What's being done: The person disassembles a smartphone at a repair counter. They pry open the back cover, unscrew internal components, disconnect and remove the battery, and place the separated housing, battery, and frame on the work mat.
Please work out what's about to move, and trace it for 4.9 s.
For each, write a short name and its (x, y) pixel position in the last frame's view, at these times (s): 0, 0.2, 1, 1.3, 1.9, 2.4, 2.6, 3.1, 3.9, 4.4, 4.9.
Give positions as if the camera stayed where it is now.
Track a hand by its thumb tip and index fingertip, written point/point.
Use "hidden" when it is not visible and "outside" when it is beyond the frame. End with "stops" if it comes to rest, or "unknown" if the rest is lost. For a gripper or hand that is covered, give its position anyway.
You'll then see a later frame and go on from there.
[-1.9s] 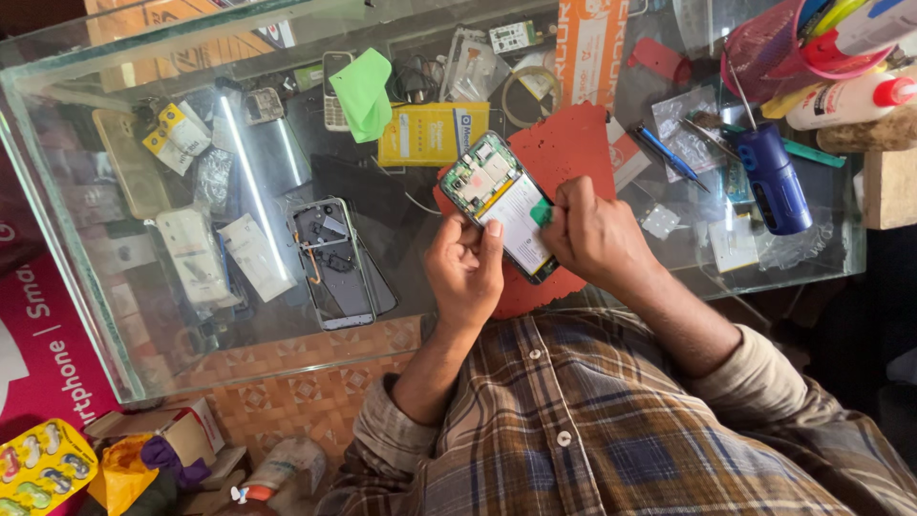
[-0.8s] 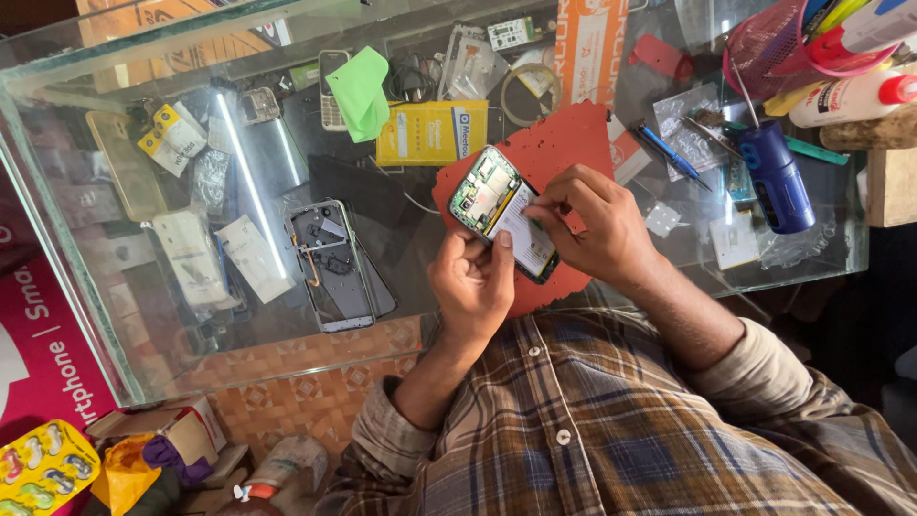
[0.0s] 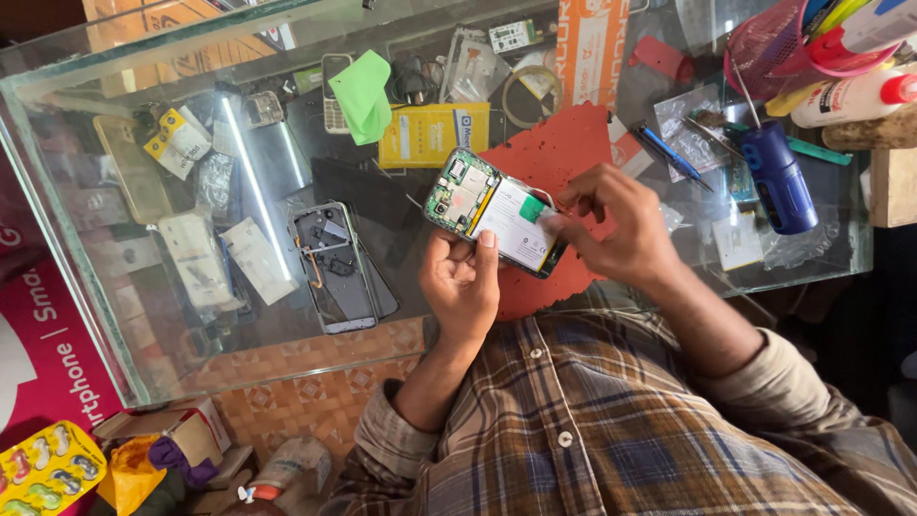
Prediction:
opened smartphone chassis: (497, 214) (499, 211) (502, 214) (506, 216) (538, 238) (529, 206) (530, 206) (529, 206) (540, 205) stops
white phone battery with green tab: (516, 224) (518, 221) (522, 226) (526, 227) (551, 231) (532, 192) (533, 191) (532, 190) (544, 189) stops
left hand: (488, 238)/(477, 221) (493, 238)/(479, 219) (487, 238)/(480, 227) (493, 240)/(482, 219) (438, 264)/(482, 208) (494, 202)/(500, 190) (497, 206)/(501, 189) (505, 206)/(505, 187) (521, 211)/(518, 191) (519, 207)/(524, 191) (517, 200)/(521, 194)
right hand: (560, 213)/(571, 199) (555, 209)/(565, 202) (561, 214)/(567, 203) (566, 211)/(575, 208) (563, 186)/(564, 186) (542, 207)/(545, 194) (532, 210)/(534, 192) (532, 208)/(535, 193) (542, 195)/(551, 196) (548, 193)/(552, 200) (533, 193)/(550, 225)

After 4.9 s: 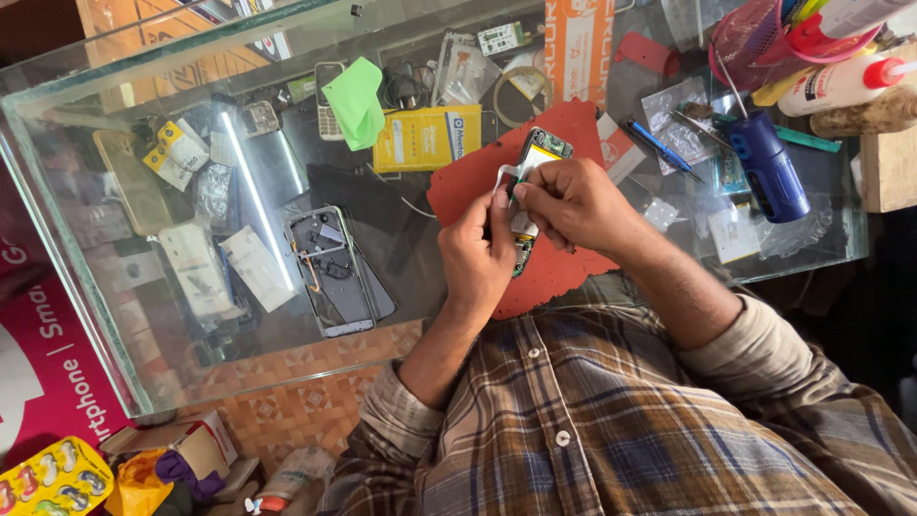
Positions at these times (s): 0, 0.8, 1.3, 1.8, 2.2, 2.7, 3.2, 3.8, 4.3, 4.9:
left hand: (505, 195)/(510, 189) (504, 169)/(499, 181) (500, 171)/(493, 184) (491, 182)/(491, 206) (491, 182)/(490, 212) (492, 181)/(493, 210) (491, 178)/(492, 206) (505, 198)/(501, 186) (506, 196)/(504, 185) (509, 176)/(493, 162)
right hand: (522, 188)/(540, 220) (514, 185)/(530, 217) (504, 183)/(527, 218) (511, 183)/(527, 212) (513, 185)/(538, 210) (516, 186)/(540, 212) (516, 184)/(534, 212) (533, 181)/(540, 211) (542, 186)/(555, 217) (522, 183)/(522, 206)

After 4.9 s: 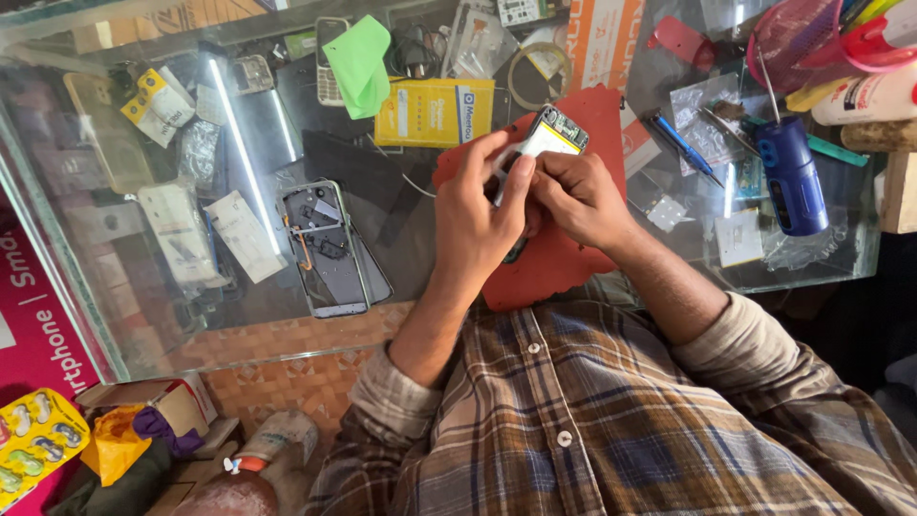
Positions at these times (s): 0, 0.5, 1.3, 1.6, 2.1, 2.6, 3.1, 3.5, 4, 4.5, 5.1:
opened smartphone chassis: (533, 181) (530, 185) (512, 191) (515, 190) (516, 191) (516, 193) (515, 193) (515, 192) (514, 193) (520, 191) (522, 193)
white phone battery with green tab: (543, 158) (534, 162) (516, 171) (519, 173) (522, 175) (522, 175) (521, 175) (521, 172) (520, 173) (529, 174) (532, 178)
left hand: (523, 165)/(505, 148) (505, 149)/(504, 160) (484, 155)/(477, 161) (485, 156)/(478, 160) (485, 156)/(480, 165) (486, 157)/(480, 166) (485, 159)/(481, 168) (482, 157)/(478, 166) (494, 167)/(489, 172) (498, 155)/(494, 175) (503, 159)/(498, 181)
right hand: (533, 172)/(530, 196) (527, 156)/(526, 195) (498, 169)/(516, 201) (503, 172)/(526, 198) (508, 177)/(532, 201) (509, 176)/(536, 206) (512, 178)/(540, 211) (508, 175)/(521, 211) (506, 181)/(521, 216) (520, 178)/(539, 209) (525, 181)/(555, 217)

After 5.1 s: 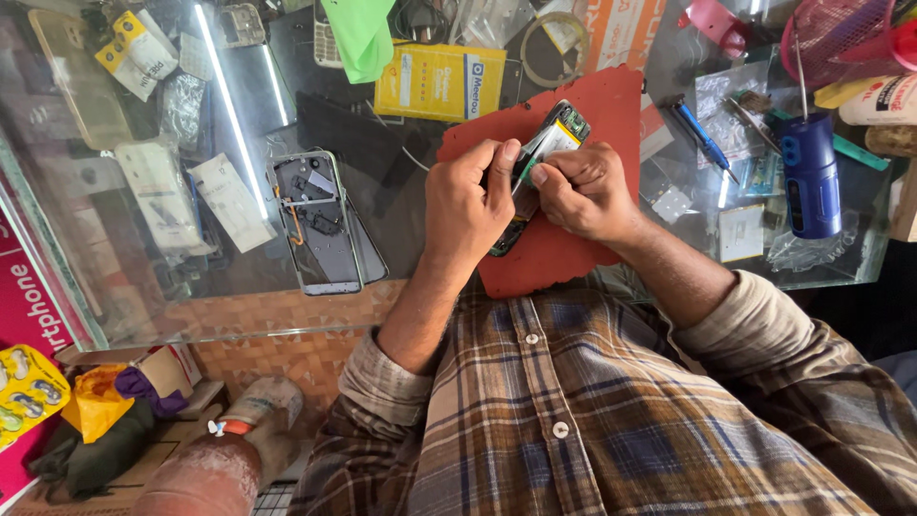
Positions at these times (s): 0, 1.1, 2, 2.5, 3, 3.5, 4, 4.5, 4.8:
white phone battery with green tab: (543, 162) (537, 166) (539, 168) (540, 171) (541, 174) (541, 175) (546, 183) (570, 199) (576, 194)
left hand: (515, 141)/(507, 163) (535, 129)/(527, 155) (528, 129)/(517, 160) (527, 128)/(512, 163) (525, 129)/(508, 165) (524, 128)/(504, 164) (523, 127)/(508, 156) (517, 124)/(502, 154) (513, 126)/(509, 149)
right hand: (536, 165)/(563, 205) (524, 183)/(532, 213) (523, 179)/(533, 213) (526, 181)/(537, 216) (526, 181)/(541, 218) (528, 182)/(544, 219) (541, 186)/(559, 227) (590, 206)/(583, 233) (601, 196)/(607, 204)

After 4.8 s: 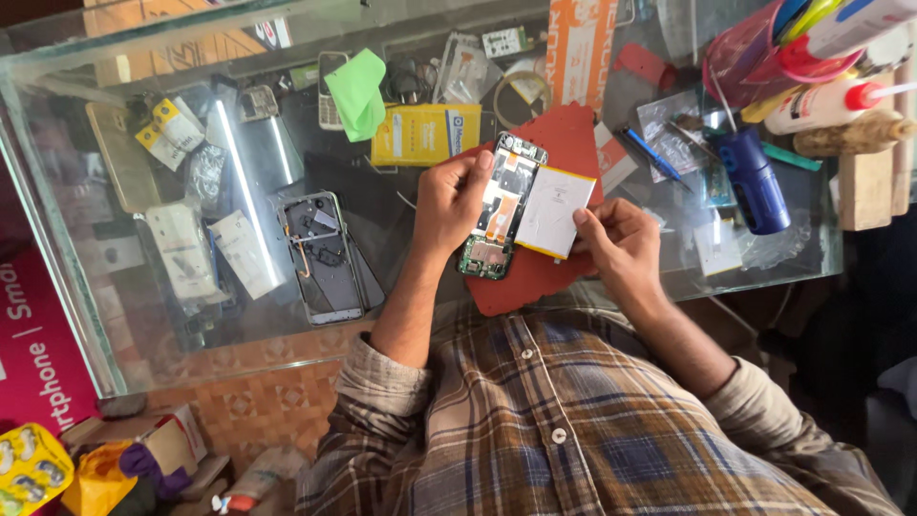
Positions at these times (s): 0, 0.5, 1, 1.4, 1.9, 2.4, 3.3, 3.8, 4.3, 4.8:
opened smartphone chassis: (503, 206) (506, 213) (541, 237) (499, 219) (515, 193) (510, 191) (529, 187) (524, 194) (495, 201) (518, 232)
white phone battery with green tab: (555, 212) (564, 214) (583, 235) (713, 196) (616, 194) (399, 265) stops
left hand: (491, 156)/(491, 179) (498, 186)/(501, 184) (518, 199)/(533, 196) (507, 190)/(512, 170) (485, 172)/(490, 150) (396, 270)/(386, 256) (441, 246)/(436, 230) (441, 195)/(464, 155) (428, 178)/(519, 154) (472, 215)/(539, 183)
right hand: (580, 215)/(587, 223) (576, 199)/(568, 184) (609, 215)/(575, 202) (738, 188)/(714, 186) (622, 201)/(623, 189) (536, 242)/(556, 133) (555, 183)/(575, 171) (567, 185)/(574, 186) (566, 198)/(579, 195) (512, 276)/(524, 271)

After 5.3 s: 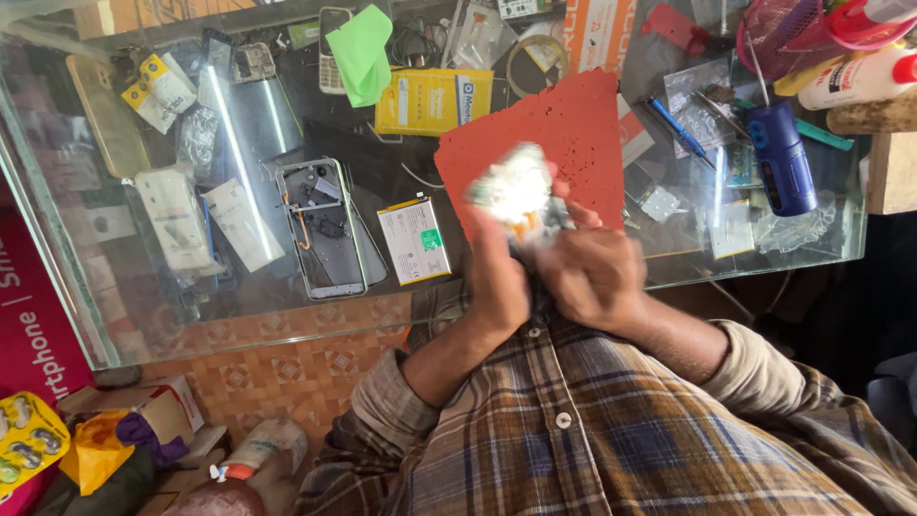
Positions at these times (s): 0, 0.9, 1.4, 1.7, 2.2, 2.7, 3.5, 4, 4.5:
opened smartphone chassis: (527, 218) (490, 200) (494, 206) (494, 209) (492, 206) (518, 223) (525, 220) (524, 232) (529, 227)
left hand: (463, 209)/(543, 168) (410, 202)/(485, 134) (417, 192)/(512, 142) (410, 181)/(517, 150) (519, 205)/(502, 149) (535, 212)/(523, 161) (545, 217)/(541, 164) (433, 187)/(533, 181) (454, 183)/(529, 160)
right hand: (559, 245)/(560, 257) (522, 297)/(555, 261) (547, 259)/(559, 277) (593, 235)/(611, 268) (599, 182)/(605, 212) (562, 185)/(575, 209) (532, 214)/(551, 181) (536, 206)/(541, 172) (525, 216)/(527, 202)

